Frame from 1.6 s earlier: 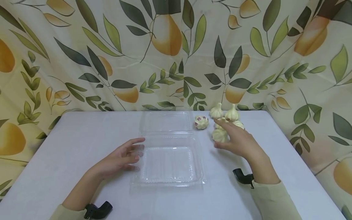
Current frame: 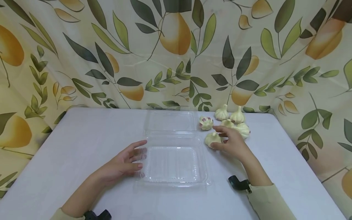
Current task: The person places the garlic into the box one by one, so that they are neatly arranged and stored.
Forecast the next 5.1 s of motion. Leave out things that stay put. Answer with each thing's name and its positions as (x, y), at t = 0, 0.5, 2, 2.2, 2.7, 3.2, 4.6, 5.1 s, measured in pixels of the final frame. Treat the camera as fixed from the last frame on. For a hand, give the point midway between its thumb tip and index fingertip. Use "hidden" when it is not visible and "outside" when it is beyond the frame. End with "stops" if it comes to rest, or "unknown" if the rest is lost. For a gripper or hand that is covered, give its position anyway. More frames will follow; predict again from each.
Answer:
white garlic bulb: (213, 141) (213, 140) (213, 136) (213, 136) (211, 136) (209, 136) (197, 143) (195, 145)
right hand: (218, 136) (217, 139) (216, 135) (216, 135) (215, 135) (212, 136) (201, 143) (198, 145)

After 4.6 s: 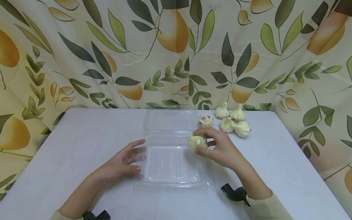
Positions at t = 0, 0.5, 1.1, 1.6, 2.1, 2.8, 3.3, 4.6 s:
white garlic bulb: (197, 142) (194, 144) (192, 146) (187, 150) (177, 151) (164, 142) (166, 150) (157, 165)
right hand: (201, 143) (198, 145) (195, 147) (190, 150) (180, 151) (168, 143) (169, 150) (158, 165)

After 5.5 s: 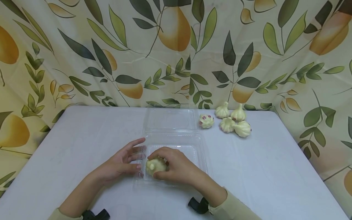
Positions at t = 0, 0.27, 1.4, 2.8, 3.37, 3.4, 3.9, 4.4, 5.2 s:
right hand: (158, 167) (158, 168) (157, 167) (171, 147) (186, 134) (187, 133) (199, 124) (207, 119) (217, 112)

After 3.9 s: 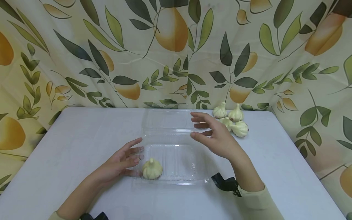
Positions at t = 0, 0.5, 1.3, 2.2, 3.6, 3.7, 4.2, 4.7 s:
garlic bulb with purple marks: (204, 122) (204, 122) (204, 122) (204, 121) (208, 134) (209, 134) (207, 133) (207, 132)
right hand: (197, 124) (205, 119) (214, 112) (212, 117) (214, 129) stops

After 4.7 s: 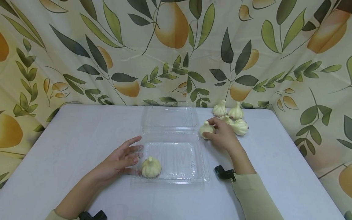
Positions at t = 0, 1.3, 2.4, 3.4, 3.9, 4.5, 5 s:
garlic bulb with purple marks: (207, 131) (209, 125) (207, 123) (203, 123) (202, 124) (197, 127) (194, 129)
right hand: (211, 128) (214, 122) (211, 120) (207, 121) (206, 122) (201, 125) (197, 128)

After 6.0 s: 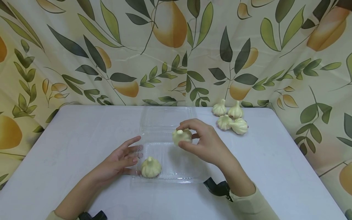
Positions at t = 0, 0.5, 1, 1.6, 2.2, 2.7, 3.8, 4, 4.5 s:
garlic bulb with purple marks: (182, 137) (176, 143) (171, 150) (168, 156) (168, 163) (168, 167) stops
right hand: (185, 138) (178, 144) (174, 150) (170, 157) (170, 164) (169, 166) (170, 162) (172, 158) (182, 144)

